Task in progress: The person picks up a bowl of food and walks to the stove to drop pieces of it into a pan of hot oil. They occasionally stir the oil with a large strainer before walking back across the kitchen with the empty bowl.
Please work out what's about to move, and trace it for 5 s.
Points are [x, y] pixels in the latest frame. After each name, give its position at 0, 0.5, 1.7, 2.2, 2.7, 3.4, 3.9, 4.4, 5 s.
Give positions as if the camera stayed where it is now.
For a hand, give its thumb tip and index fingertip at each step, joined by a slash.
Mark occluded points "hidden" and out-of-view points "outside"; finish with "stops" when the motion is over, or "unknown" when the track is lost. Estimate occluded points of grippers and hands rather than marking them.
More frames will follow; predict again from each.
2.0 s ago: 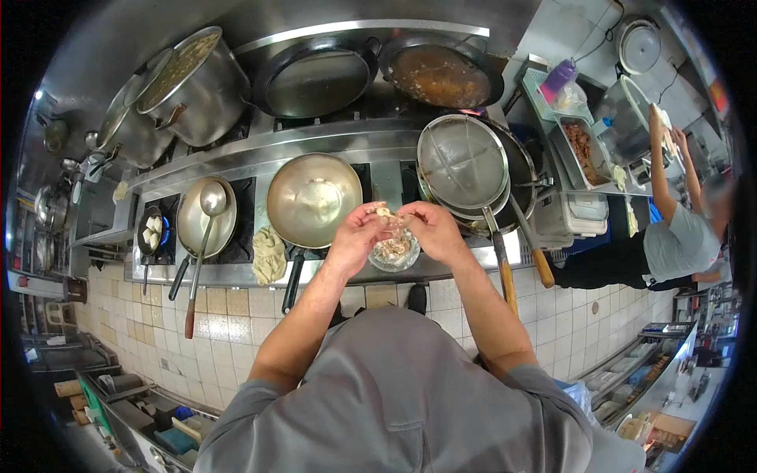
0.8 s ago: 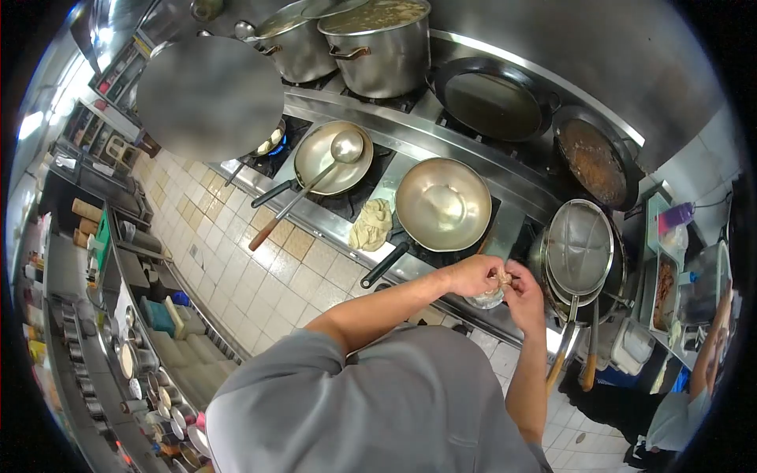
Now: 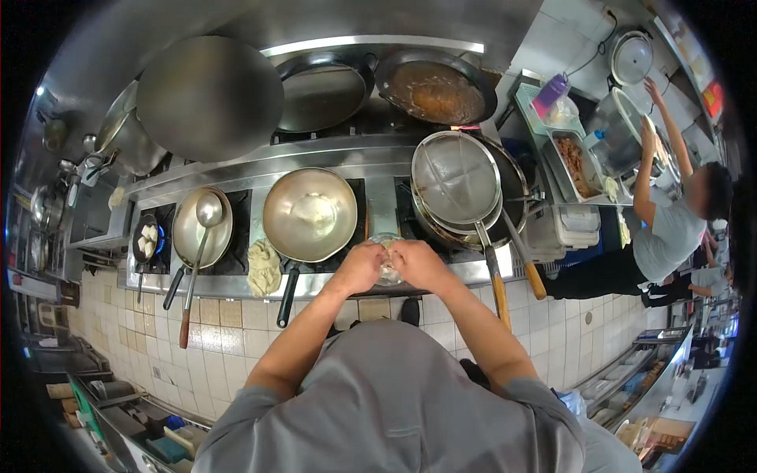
pale battered food piece: [386, 246] [380, 248] [377, 238] [380, 240] [405, 190] [429, 111] hidden hidden hidden
left hand: [381, 258]/[382, 259] [373, 256]/[372, 256] [368, 231]/[376, 237] [383, 245]/[381, 252] [369, 221]/[370, 234] [311, 238]/[326, 258] [331, 245]/[339, 250] [347, 257]/[352, 263] [385, 252]/[384, 246]
right hand: [394, 255]/[396, 254] [385, 257]/[387, 256] [387, 240]/[383, 232] [391, 241]/[390, 235] [400, 197]/[394, 199] [443, 100]/[436, 94] [387, 217]/[386, 212] [386, 257]/[390, 258] [398, 243]/[391, 239]

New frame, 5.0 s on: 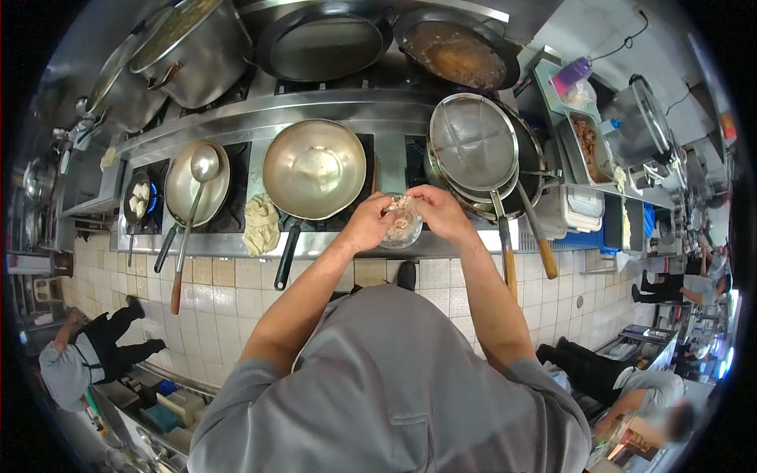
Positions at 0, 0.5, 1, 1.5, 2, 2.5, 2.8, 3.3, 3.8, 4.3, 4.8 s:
pale battered food piece: [402, 202] [444, 147] [485, 75] [441, 59] hidden hidden hidden hidden hidden hidden hidden
pale battered food piece: hidden [392, 200] [373, 201] [367, 186] [397, 185] [401, 192] [393, 199] [419, 171] [422, 170] [456, 150] [473, 129]
pale battered food piece: hidden hidden hidden hidden hidden hidden hidden [386, 200] [404, 184] [404, 197] [375, 182]
left hand: [398, 213]/[397, 207] [391, 200]/[395, 208] [379, 205]/[382, 208] [351, 188]/[366, 182] [392, 192]/[401, 182] [393, 199]/[397, 188] [393, 210]/[394, 197] [384, 205]/[383, 196] [414, 185]/[416, 179] [403, 198]/[406, 205] [381, 199]/[388, 178]
right hand: [413, 205]/[406, 200] [447, 149]/[443, 145] [490, 71]/[487, 69] [448, 63]/[445, 58] [405, 190]/[398, 171] [409, 194]/[403, 182] [404, 204]/[396, 196] [429, 166]/[424, 158] [426, 160]/[422, 154] [462, 144]/[454, 137] [483, 131]/[479, 121]

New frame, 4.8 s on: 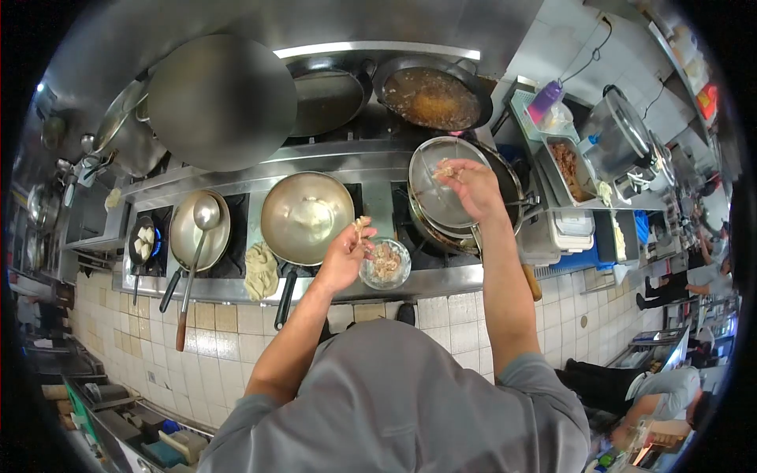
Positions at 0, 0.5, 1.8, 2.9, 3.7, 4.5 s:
pale battered food piece: [444, 171] [441, 132] hidden hidden hidden hidden
pale battered food piece: [360, 228] [336, 233] [355, 232] [416, 97] hidden hidden
left hand: [366, 243]/[371, 223] [337, 230]/[344, 236] [341, 221]/[365, 218] [309, 254]/[327, 243] [374, 271]/[373, 256] [382, 260]/[380, 249]
right hand: [453, 172]/[449, 163] [448, 128]/[445, 124] [362, 240]/[361, 235] [416, 90]/[411, 85] [384, 251]/[385, 253] [389, 244]/[382, 241]

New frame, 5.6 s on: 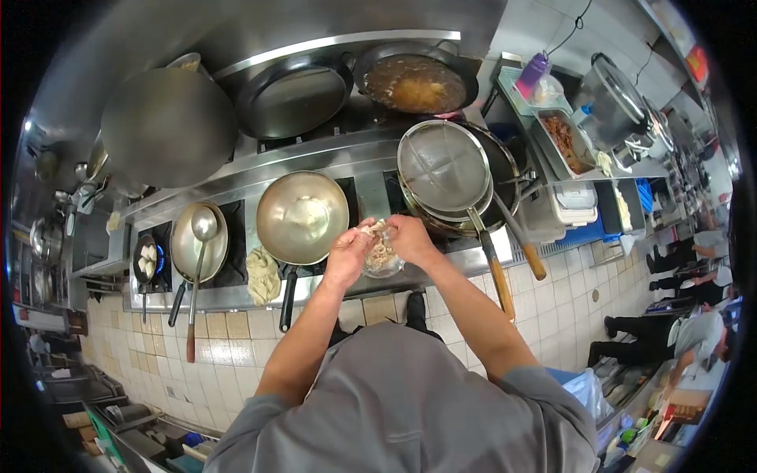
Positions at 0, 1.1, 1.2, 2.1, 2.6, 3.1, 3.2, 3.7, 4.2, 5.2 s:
pale battered food piece: [376, 227] [388, 225] [390, 222] [415, 95] hidden hidden hidden hidden hidden hidden
pale battered food piece: hidden hidden [370, 231] [324, 249] [331, 222] [358, 218] [357, 218] [434, 93] hidden hidden
left hand: [366, 234]/[371, 232] [373, 233]/[371, 237] [374, 233]/[372, 240] [335, 245]/[335, 254] [316, 209]/[338, 204] [346, 213]/[365, 207] [345, 216]/[361, 210] [315, 224]/[324, 210] [313, 232]/[323, 219] [377, 250]/[371, 231]
right hand: [391, 230]/[388, 226] [388, 230]/[384, 222] [387, 229]/[382, 220] [418, 98]/[417, 96] [371, 174]/[362, 165] [369, 214]/[358, 205] [364, 219]/[353, 210] [434, 95]/[440, 95] [439, 91]/[430, 85] [379, 231]/[375, 229]

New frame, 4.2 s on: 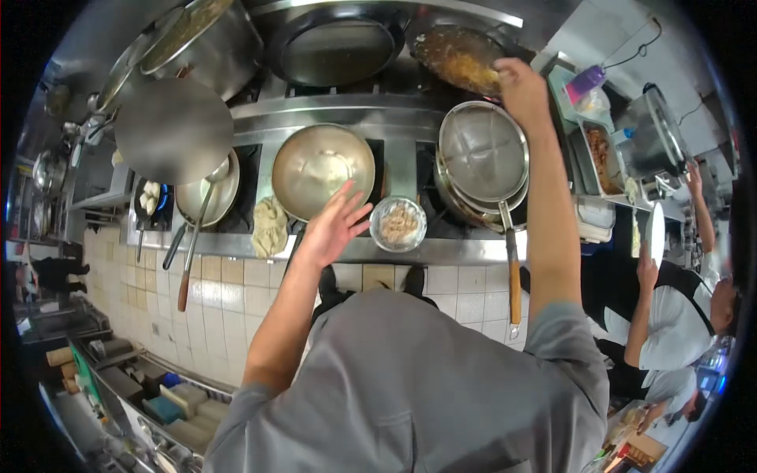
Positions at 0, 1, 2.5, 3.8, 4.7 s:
pale battered food piece: hidden [398, 209] [405, 214] [459, 142] [467, 66]
left hand: [339, 196]/[350, 182] [401, 225]/[397, 203] [400, 219]/[400, 209] [383, 210]/[394, 214] [369, 210]/[380, 194]
right hand: [506, 77]/[496, 68] [407, 205]/[402, 203] [419, 209]/[410, 206] [460, 135]/[456, 132] [468, 62]/[466, 50]

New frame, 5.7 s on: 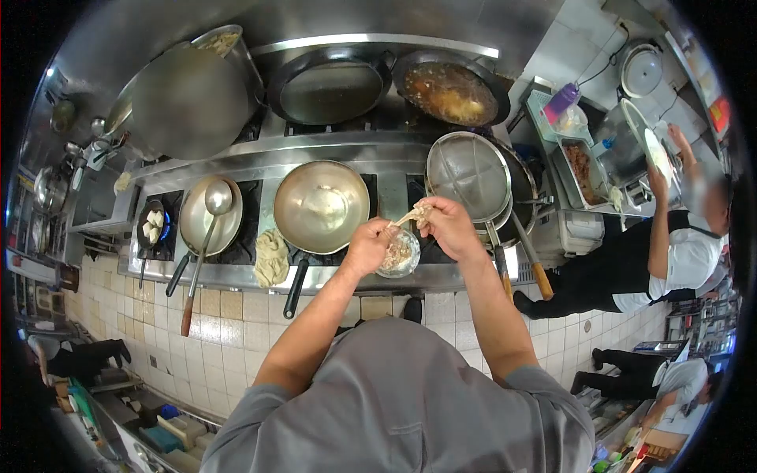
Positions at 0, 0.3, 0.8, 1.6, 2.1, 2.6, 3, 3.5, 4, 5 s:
pale battered food piece: [416, 215] [432, 200] [492, 167] [437, 109] hidden hidden hidden hidden hidden hidden
pale battered food piece: hidden [386, 221] [381, 206] [357, 216] [370, 208] [395, 214] [390, 222] [388, 210] [456, 105] hidden
left hand: [396, 228]/[398, 234] [390, 223]/[393, 231] [360, 206]/[373, 205] [363, 221]/[365, 214] [347, 190]/[377, 193] [376, 202]/[399, 193] [377, 208]/[390, 199] [362, 205]/[374, 195] [335, 212]/[344, 199] [370, 249]/[374, 247]
right hand: [422, 210]/[415, 208] [435, 194]/[428, 191] [493, 167]/[488, 159] [441, 105]/[440, 100] [416, 196]/[414, 187] [408, 224]/[403, 214] [397, 221]/[392, 202] [395, 210]/[391, 201] [456, 105]/[455, 100] [389, 263]/[388, 258]

